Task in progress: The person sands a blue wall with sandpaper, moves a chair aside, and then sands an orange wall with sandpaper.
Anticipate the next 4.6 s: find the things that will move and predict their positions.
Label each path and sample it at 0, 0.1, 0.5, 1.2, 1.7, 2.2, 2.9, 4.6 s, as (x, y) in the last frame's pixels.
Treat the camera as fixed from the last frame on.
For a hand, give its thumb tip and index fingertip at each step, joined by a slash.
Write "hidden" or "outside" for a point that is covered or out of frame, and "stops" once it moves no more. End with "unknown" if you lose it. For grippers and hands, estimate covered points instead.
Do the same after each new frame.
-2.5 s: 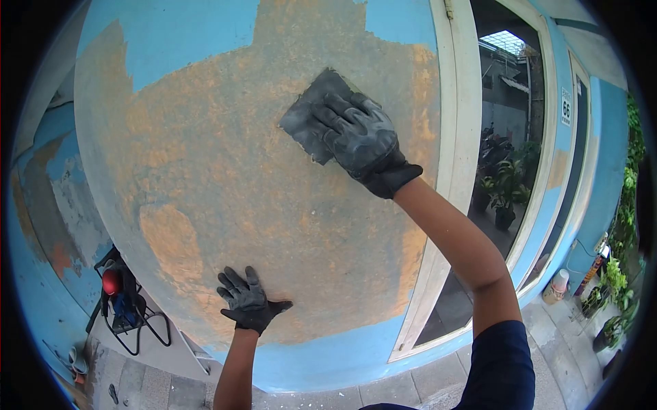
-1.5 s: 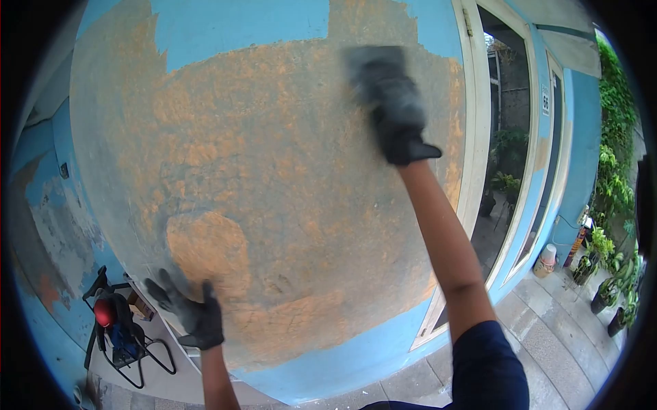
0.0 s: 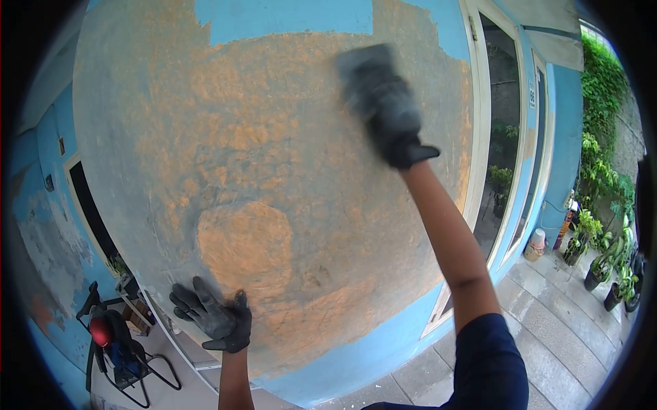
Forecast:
dark gray sandpaper sheet: (366, 72) (418, 66) (335, 80) (338, 79) (324, 70) (350, 50) (289, 78) (218, 79)
left hand: (236, 289)/(194, 277) (239, 290)/(195, 278) (240, 291)/(195, 278) (241, 293)/(196, 278) (240, 294)/(196, 279) (241, 295)/(196, 280) (242, 296)/(198, 280) (258, 107)/(239, 78)
right hand: (372, 98)/(363, 80) (395, 88)/(390, 76) (348, 95)/(347, 77) (352, 105)/(343, 88) (323, 100)/(325, 78) (320, 75)/(311, 65) (299, 106)/(290, 88) (403, 105)/(399, 83)

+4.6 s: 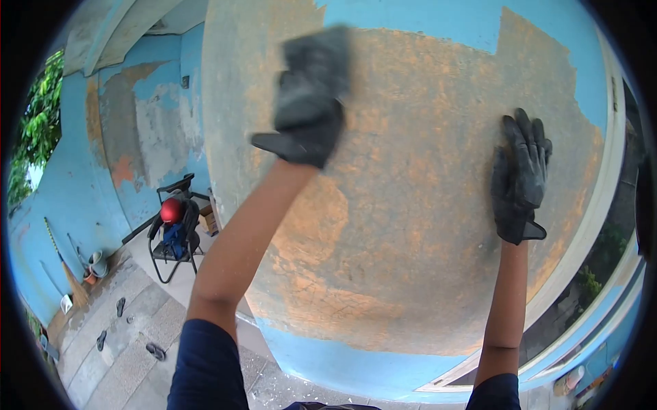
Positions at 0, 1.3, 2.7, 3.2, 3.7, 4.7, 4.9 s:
dark gray sandpaper sheet: (318, 59) (291, 97) (308, 64) (260, 87) (250, 88) (306, 104) (223, 56)
left hand: (351, 95)/(340, 63) (262, 107)/(263, 79) (268, 79)/(279, 53) (270, 116)/(259, 85) (257, 114)/(246, 88) (282, 124)/(288, 95) (245, 77)/(231, 62)

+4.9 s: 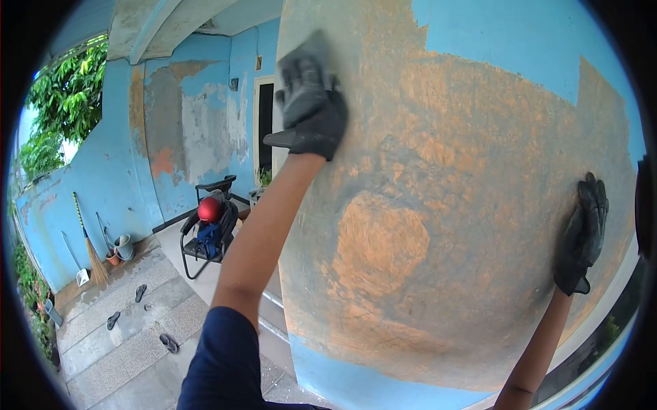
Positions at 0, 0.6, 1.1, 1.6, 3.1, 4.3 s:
dark gray sandpaper sheet: (305, 59) (459, 97) outside outside outside (419, 101)
left hand: (329, 87)/(313, 68) (427, 72)/(440, 38) (401, 22)/outside outside outside (407, 128)/(420, 87)
right hand: (584, 207)/(583, 186) (585, 206)/(583, 184) (587, 208)/(585, 188) (589, 207)/(586, 188) (588, 213)/(585, 196) (587, 216)/(585, 200)

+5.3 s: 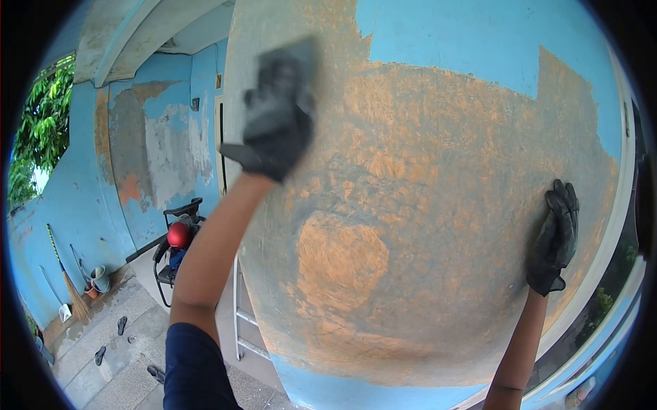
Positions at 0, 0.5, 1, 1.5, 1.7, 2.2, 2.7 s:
dark gray sandpaper sheet: (288, 68) (244, 52) (255, 15) outside (346, 20) (383, 66) (332, 97)
left hand: (304, 98)/(294, 60) (269, 70)/(242, 48) (283, 26)/(266, 9) (302, 22)/(290, 4) (358, 46)/(355, 6) (373, 98)/(389, 60) (335, 130)/(340, 83)

